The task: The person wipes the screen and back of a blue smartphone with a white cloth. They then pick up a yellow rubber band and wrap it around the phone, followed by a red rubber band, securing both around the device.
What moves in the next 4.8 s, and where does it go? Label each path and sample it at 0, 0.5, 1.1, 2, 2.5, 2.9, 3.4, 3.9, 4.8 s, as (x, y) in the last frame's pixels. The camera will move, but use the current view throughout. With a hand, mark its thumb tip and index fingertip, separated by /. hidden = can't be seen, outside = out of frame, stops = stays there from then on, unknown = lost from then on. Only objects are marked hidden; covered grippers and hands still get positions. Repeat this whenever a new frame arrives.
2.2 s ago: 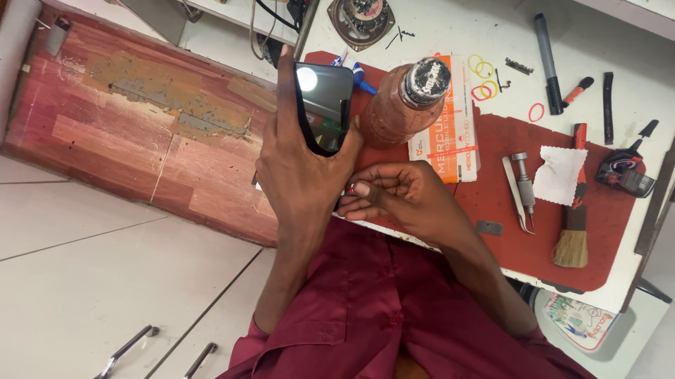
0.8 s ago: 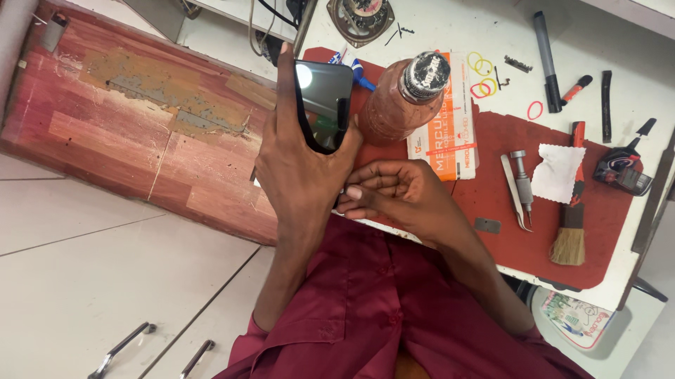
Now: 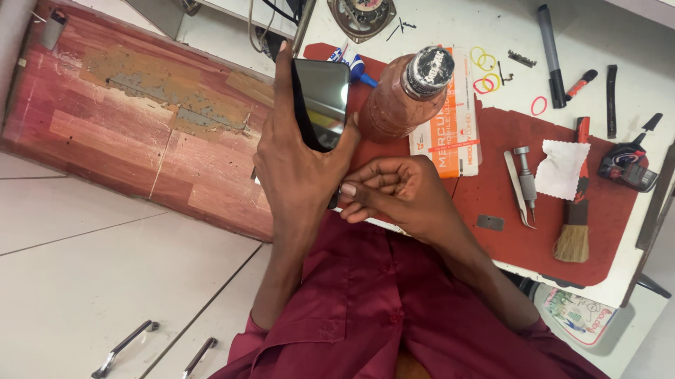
blue smartphone: (321, 112) (314, 123) (339, 159) (332, 178) (333, 171) (297, 160) (293, 156) (291, 149) (291, 166)
small SIM tray with red card: (351, 187) (354, 186) hidden hidden hidden (344, 216) (328, 234) (336, 229) (349, 222)
left hand: (348, 124)/(279, 49) (355, 119)/(282, 49) (360, 165)/(375, 140) (351, 173)/(317, 123) (351, 158)/(315, 111) (305, 143)/(265, 84) (320, 152)/(249, 99) (328, 146)/(229, 85) (340, 154)/(228, 123)
right hand: (351, 189)/(344, 187) (365, 192)/(360, 184) (367, 240)/(347, 223) (355, 253)/(322, 246) (361, 239)/(329, 233) (363, 227)/(357, 208) (344, 241)/(340, 227) (346, 240)/(341, 228) (358, 229)/(352, 216)

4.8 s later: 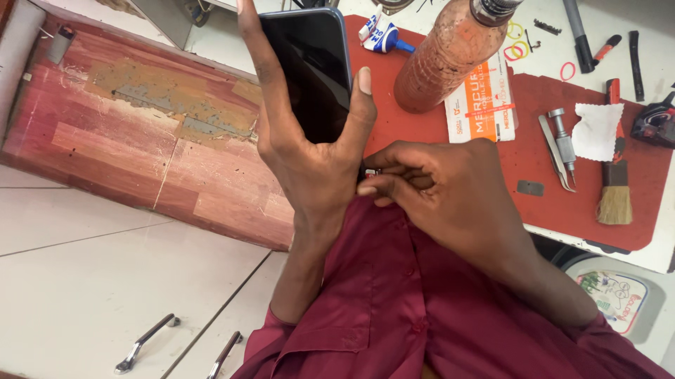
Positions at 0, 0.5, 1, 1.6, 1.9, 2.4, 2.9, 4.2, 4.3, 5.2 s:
blue smartphone: (314, 89) (324, 83) (334, 92) (332, 98) (334, 94) (323, 163) (450, 146) outside outside outside
yellow rubber band: (519, 49) (519, 49) (519, 49) (519, 49) (519, 49) (519, 49) hidden outside outside (614, 156)
left hand: (364, 82)/(250, 28) (366, 83)/(261, 25) (375, 83)/(278, 19) (368, 81)/(280, 21) (374, 81)/(284, 22) (283, 136)/(305, 71) (435, 182)/(438, 81) outside outside/(660, 48) outside/(633, 66)
right hand: (381, 177)/(373, 167) (383, 170)/(372, 154) (380, 176)/(368, 165) (378, 182)/(366, 174) (388, 185)/(381, 174) (421, 129)/(448, 54) (532, 41)/(536, 36) outside outside (587, 182)/(586, 148)

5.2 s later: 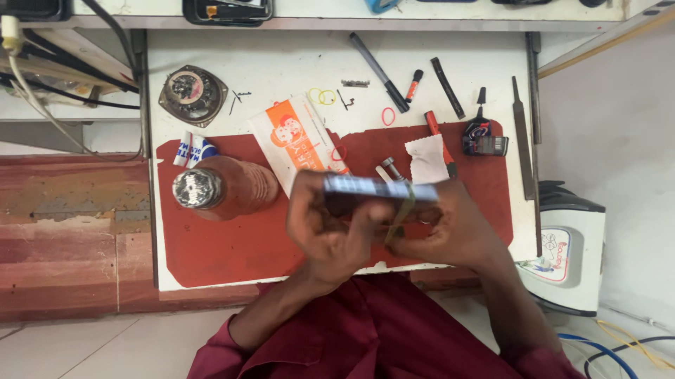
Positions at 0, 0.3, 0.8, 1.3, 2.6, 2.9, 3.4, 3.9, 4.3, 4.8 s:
blue smartphone: (378, 196) (357, 162) (339, 149) (399, 278) (415, 237) (374, 244) (309, 267) (320, 278) (329, 218) (343, 209)
yellow rubber band: (402, 214) (378, 163) (357, 149) (420, 278) (427, 230) (349, 244) (288, 263) (301, 276) (313, 225) (330, 213)
yellow rubber band: (327, 98) (327, 98) (327, 98) (327, 98) (327, 98) (327, 98) (318, 97) (334, 98) (361, 181) (445, 205)
left hand: (376, 204)/(345, 189) (354, 142)/(340, 154) (331, 134)/(322, 137) (386, 308)/(387, 320) (371, 291)/(362, 208) (346, 222)/(341, 220) (285, 238)/(303, 222) (322, 249)/(309, 193) (345, 205)/(342, 169) (365, 191)/(362, 190)
right hand: (384, 249)/(377, 219) (397, 235)/(384, 214) (420, 186)/(412, 164) (427, 211)/(403, 181) (412, 208)/(384, 186) (360, 221)/(328, 233) (315, 115)/(309, 103) (331, 109)/(336, 104) (378, 196)/(372, 184) (543, 276)/(506, 252)

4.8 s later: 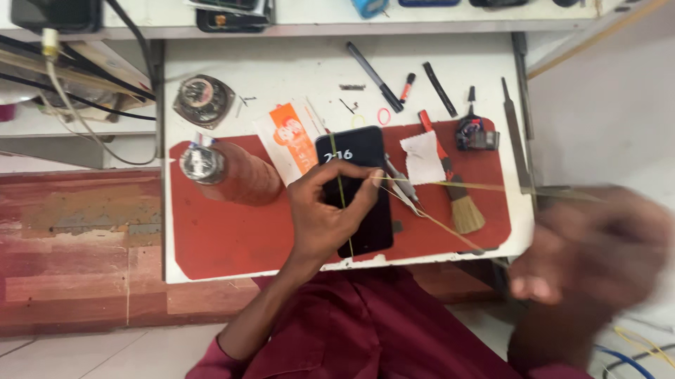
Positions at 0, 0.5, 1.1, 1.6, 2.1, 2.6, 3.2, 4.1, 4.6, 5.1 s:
blue smartphone: (354, 192) (395, 205) (403, 244) (396, 250) (352, 172) (351, 195) (356, 248) (359, 258) (392, 283) (397, 247)
yellow rubber band: (343, 195) (376, 210) (389, 253) (378, 266) (338, 181) (336, 201) (338, 247) (338, 253) (383, 272) (387, 246)
yellow rubber band: (454, 189) (447, 201) (442, 212) (423, 218) (373, 165) (371, 191) (360, 245) (368, 269) (405, 298) (419, 253)
red rubber band: (339, 147) (339, 147) (339, 147) (339, 147) hidden hidden (346, 140) (483, 194) (451, 231) (424, 253)
left hand: (376, 174)/(372, 173) (410, 217)/(409, 186) (394, 253)/(427, 227) (394, 261)/(422, 240) (357, 143)/(361, 129) (362, 161)/(357, 148) (366, 225)/(366, 188) (372, 234)/(389, 222) (407, 291)/(384, 184) (402, 272)/(403, 187)
right hand: (548, 224)/(512, 202) (416, 267)/(426, 144) (407, 276)/(401, 184) (404, 239)/(385, 170) (405, 241)/(389, 202) (429, 162)/(422, 147) (347, 140)/(349, 133) (520, 199)/(489, 179) (470, 297)/(418, 184) (456, 304)/(403, 231)

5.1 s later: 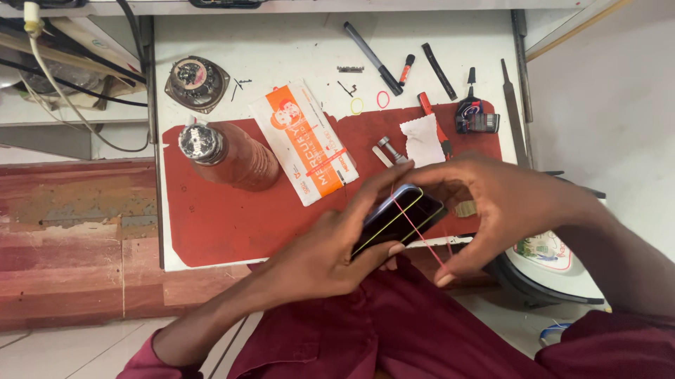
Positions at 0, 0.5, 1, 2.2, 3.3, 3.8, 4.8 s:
blue smartphone: (395, 224) (361, 232) (375, 208) (347, 207) (346, 220) (345, 204) (355, 231)
yellow rubber band: (386, 223) (340, 214) (352, 200) (337, 199) hidden (343, 212) (358, 237)
yellow rubber band: (420, 225) (362, 230) (400, 215) (345, 207) (338, 217) (362, 215) (371, 234)
red rubber band: (422, 234) (469, 171) (432, 217) (373, 141) (377, 159) (372, 150) (375, 188)
left hand: (401, 249)/(403, 162) (355, 206)/(380, 165) (378, 230)/(366, 173) (339, 174)/(384, 122) (341, 188)/(391, 140) (324, 170)/(381, 180) (354, 216)/(423, 218)
right hand: (455, 280)/(402, 210) (642, 267)/(617, 263) (424, 228)/(462, 129) (395, 154)/(410, 129) (394, 147)/(390, 124) (393, 138)/(384, 115) (396, 172)/(389, 155)

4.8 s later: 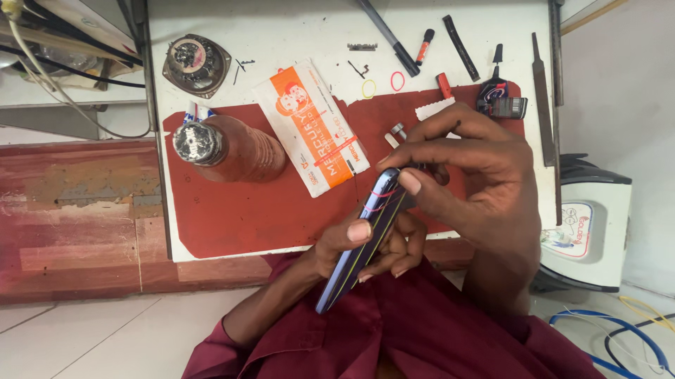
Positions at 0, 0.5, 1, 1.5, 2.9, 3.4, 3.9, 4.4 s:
blue smartphone: (361, 240) (365, 238) (355, 251) (345, 228) (360, 201) (351, 179) (340, 161) (344, 197)
yellow rubber band: (364, 244) (352, 239) (342, 235) (329, 225) (349, 198) (339, 179) (328, 163) (331, 198)
yellow rubber band: (378, 242) (366, 241) (356, 240) (362, 228) (376, 202) (367, 179) (355, 151) (362, 187)
yellow rubber band: (368, 88) (368, 88) (365, 92) hidden hidden hidden (413, 131) (403, 188)
red rubber band: (382, 198) (379, 188) (365, 206) (350, 178) (361, 150) (345, 128) (325, 113) (332, 148)
red rubber band: (398, 80) (398, 80) (398, 80) (398, 80) (398, 80) (395, 122) (392, 161) (380, 232)
left hand: (359, 226)/(434, 223) (377, 233)/(398, 153) (364, 256)/(382, 180) (363, 230)/(325, 138) (386, 188)/(387, 187) (376, 163)/(380, 160) (370, 154)/(371, 151) (380, 193)/(379, 189)
right hand: (406, 178)/(398, 160) (455, 121)/(451, 107) (375, 99)/(372, 89) (374, 99)/(381, 99) (447, 139)/(432, 119) (403, 87)/(400, 77) (409, 152)/(406, 155) (397, 204)/(393, 202)

